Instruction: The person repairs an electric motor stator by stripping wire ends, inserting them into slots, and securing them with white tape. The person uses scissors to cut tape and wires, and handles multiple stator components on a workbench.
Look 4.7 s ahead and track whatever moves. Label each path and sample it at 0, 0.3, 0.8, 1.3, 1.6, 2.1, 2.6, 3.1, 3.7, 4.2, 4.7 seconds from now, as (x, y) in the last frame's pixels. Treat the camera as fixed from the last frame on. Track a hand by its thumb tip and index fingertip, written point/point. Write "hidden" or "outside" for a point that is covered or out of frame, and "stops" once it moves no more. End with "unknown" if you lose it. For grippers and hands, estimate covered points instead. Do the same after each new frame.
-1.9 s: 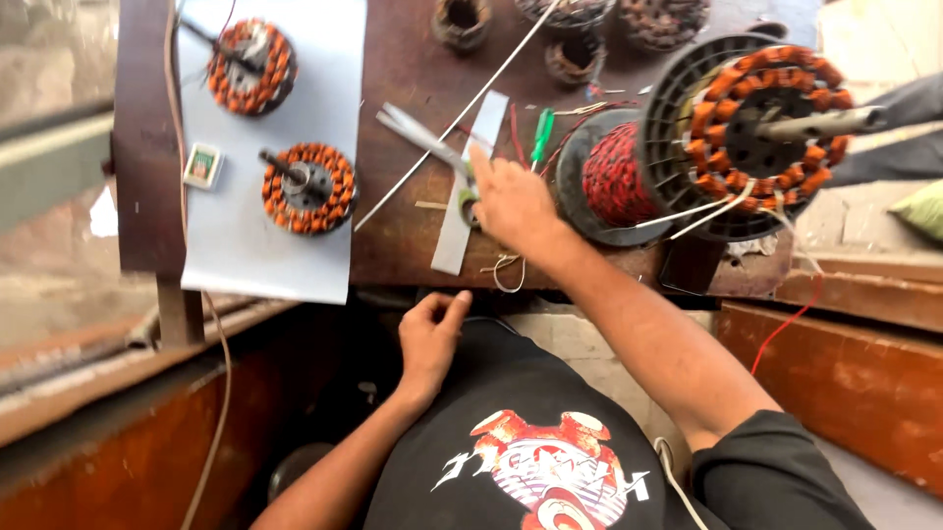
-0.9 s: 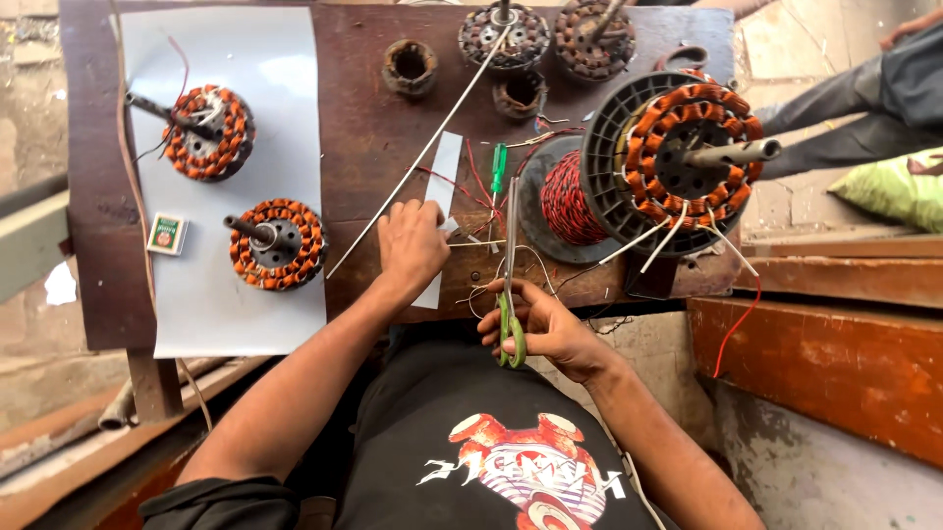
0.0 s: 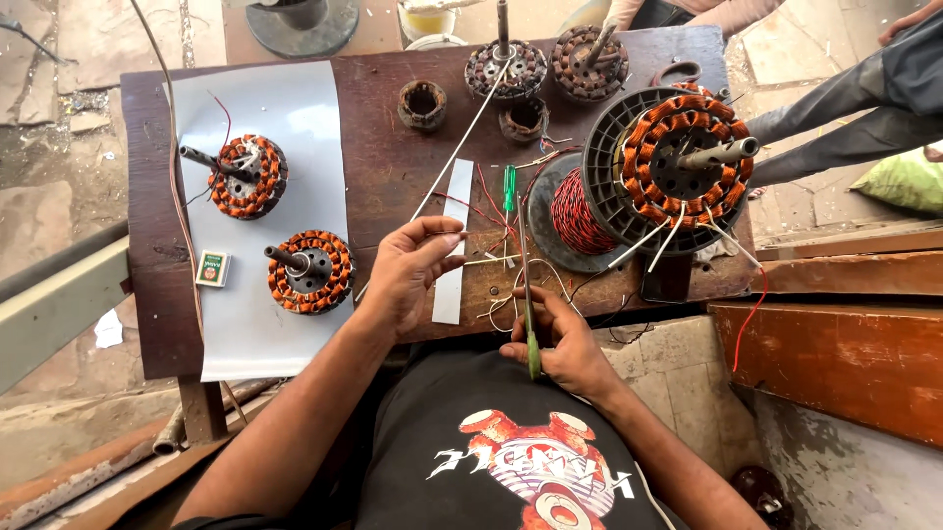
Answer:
green-handled scissors: (528, 299) (533, 303) (522, 283) (523, 271) (534, 278) (534, 266) (532, 194) stops
small white insulation piece: (455, 237) (459, 216) (502, 214) (519, 212) (513, 212) (523, 217) (608, 218) (632, 219) (634, 225) (674, 228) (669, 226)
copper-wound stator with white-sleeved leads: (685, 159) (685, 159) (685, 159) (685, 159) (685, 159) (685, 159) (685, 159) (685, 159) (684, 184) stops
left hand: (450, 237)/(456, 228) (455, 224)/(464, 216) (496, 210)/(502, 191) (512, 207)/(516, 190) (507, 212)/(518, 199) (508, 213)/(514, 205) (579, 218)/(592, 206) (608, 220)/(619, 208) (609, 226)/(620, 215) (657, 224)/(667, 215) (657, 222)/(664, 212)
right hand: (506, 358)/(515, 292) (504, 360)/(519, 297) (499, 361)/(502, 283) (492, 336)/(503, 258) (497, 333)/(518, 262) (495, 309)/(530, 246) (662, 301)/(691, 281) (651, 301)/(646, 291) (702, 291)/(698, 293) (678, 276)/(704, 252) (677, 234)/(702, 222)

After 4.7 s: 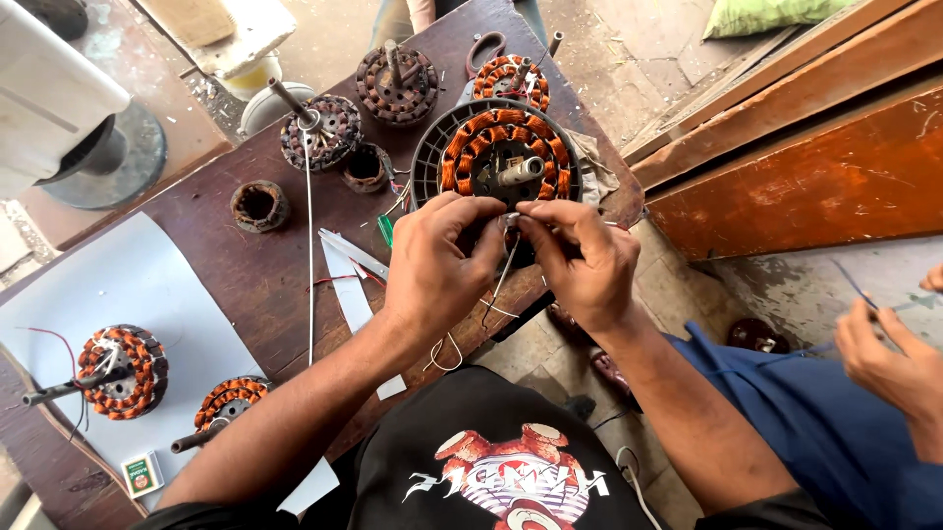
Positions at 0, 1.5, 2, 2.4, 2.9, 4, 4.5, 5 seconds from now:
small white insulation piece: (510, 219) (528, 215) (530, 220) (528, 221) (527, 223) (526, 214) (528, 219) (524, 208)
copper-wound stator with white-sleeved leads: (505, 172) (515, 166) (520, 167) (514, 168) (514, 169) (512, 166) (515, 171) (516, 157)
left hand: (497, 223)/(499, 208) (495, 234)/(511, 214) (496, 234)/(517, 218) (496, 236)/(513, 221) (494, 240)/(516, 219) (503, 222)/(509, 211) (505, 229)/(513, 215) (498, 230)/(505, 212)
right hand: (524, 221)/(535, 203) (546, 219)/(538, 192) (547, 222)/(545, 206) (552, 227)/(547, 206) (547, 217)/(540, 205) (554, 234)/(556, 193) (535, 236)/(540, 217) (539, 216)/(559, 181)

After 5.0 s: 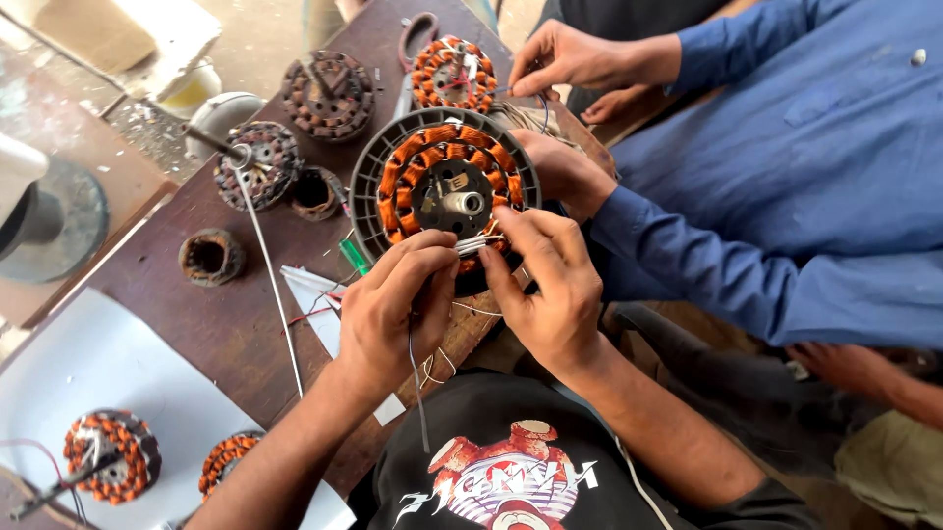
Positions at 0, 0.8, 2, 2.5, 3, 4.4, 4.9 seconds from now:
white tying string: (435, 364) (435, 364) (450, 352) (561, 296) (539, 286) (497, 263) (466, 272)
copper-wound stator with white-sleeved leads: (449, 194) (466, 185) (451, 198) (435, 198) (437, 211) (452, 195) (446, 199)
left hand: (448, 273)/(449, 257) (450, 242)/(462, 230) (447, 268)/(463, 244) (437, 266)/(454, 244) (442, 266)/(454, 239) (450, 262)/(459, 247) (450, 259)/(459, 240)
right hand: (488, 248)/(499, 213) (487, 245)/(485, 219) (466, 354)/(465, 353) (552, 303)/(550, 302) (548, 283)/(550, 279) (483, 253)/(495, 238) (474, 265)/(478, 251)

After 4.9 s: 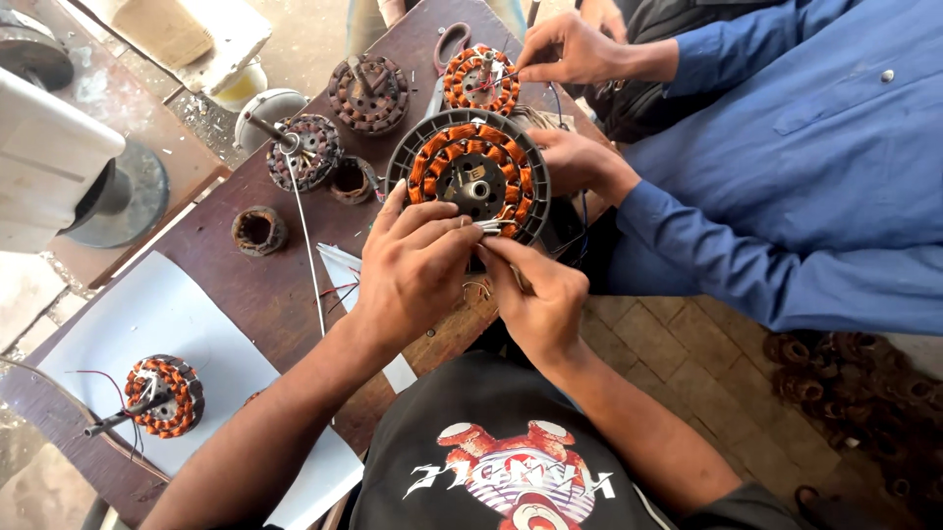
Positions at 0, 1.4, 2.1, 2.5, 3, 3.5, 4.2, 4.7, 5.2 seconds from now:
white tying string: (483, 253) (494, 228) (478, 240) (487, 236) (498, 242) (486, 260) (485, 245) (488, 235) (475, 266)
copper-wound stator with white-sleeved leads: (470, 185) (478, 187) (463, 194) (463, 191) (479, 191) (475, 193) (462, 193) (457, 207) (466, 199)
left hand: (469, 242)/(479, 224) (467, 224)/(483, 215) (461, 244)/(461, 229) (472, 250)/(471, 238) (481, 282)/(486, 268) (466, 254)/(476, 237) (476, 295)/(473, 280) (468, 298)/(465, 298) (450, 264)/(448, 257)
right hand: (491, 248)/(496, 235) (498, 243)/(502, 220) (512, 247)/(499, 232) (508, 233)/(507, 217) (500, 245)/(504, 220) (505, 248)/(500, 226) (503, 267)/(502, 243) (502, 203)/(508, 195) (495, 296)/(503, 291)

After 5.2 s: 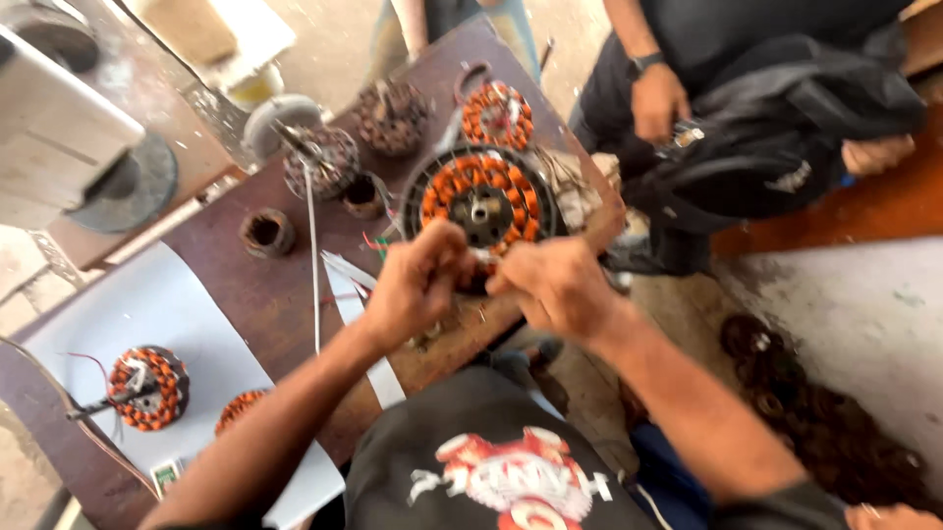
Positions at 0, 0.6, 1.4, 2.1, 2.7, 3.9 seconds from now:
green-handled scissors: (364, 278) (364, 278) (364, 278) (451, 354) (541, 342) (509, 298)
white tying string: (485, 262) (485, 261) (465, 242) (483, 234) (482, 241) (465, 301)
left hand: (461, 258)/(460, 251) (487, 305)/(485, 279) (477, 252)/(473, 254) (469, 246)/(467, 234) (474, 239)/(468, 233) (439, 304)/(435, 301)
right hand: (501, 293)/(510, 289) (486, 315)/(485, 323) (431, 393)/(442, 378) (465, 361)/(439, 330) (602, 417)/(525, 368) (551, 383)/(485, 315)

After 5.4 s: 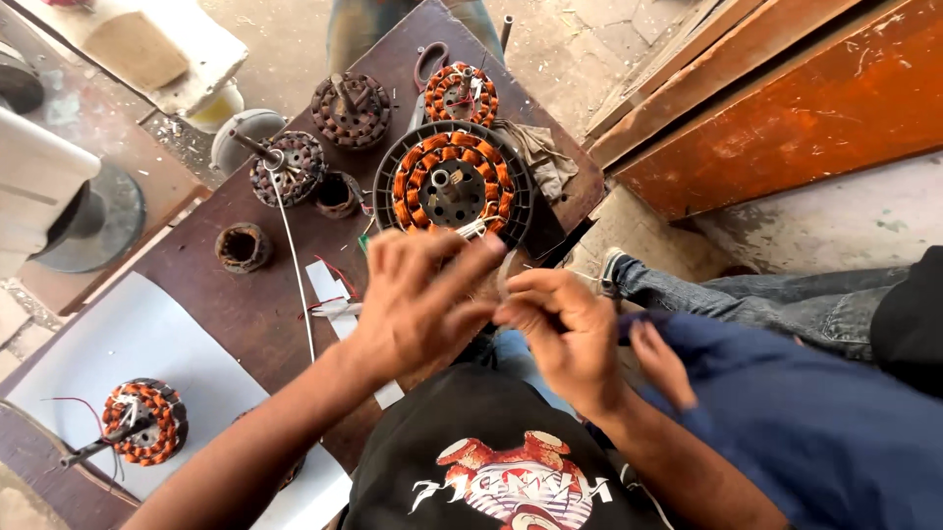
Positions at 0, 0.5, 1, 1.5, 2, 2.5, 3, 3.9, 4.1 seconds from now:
white tying string: (505, 272) (482, 267) (459, 258) (466, 243) (472, 227) (464, 228) (463, 254) (449, 242) (465, 226)
copper-wound stator with white-sleeved leads: (452, 188) (452, 188) (448, 183) (464, 182) (457, 168) (452, 178) (453, 183) (442, 189) (447, 203)
left hand: (489, 303)/(479, 248) (433, 268)/(420, 220) (424, 242)/(426, 222) (443, 213)/(445, 213) (459, 248)/(454, 224) (455, 247)/(452, 212) (455, 274)/(438, 270) (450, 270)/(435, 263) (438, 271)/(430, 267)
right hand: (511, 303)/(518, 283) (487, 289)/(497, 287) (460, 272)/(471, 271) (465, 251)/(481, 250) (461, 233)/(451, 196) (475, 225)/(473, 213) (474, 271)/(481, 263) (453, 255)/(455, 240) (472, 219)/(477, 215)

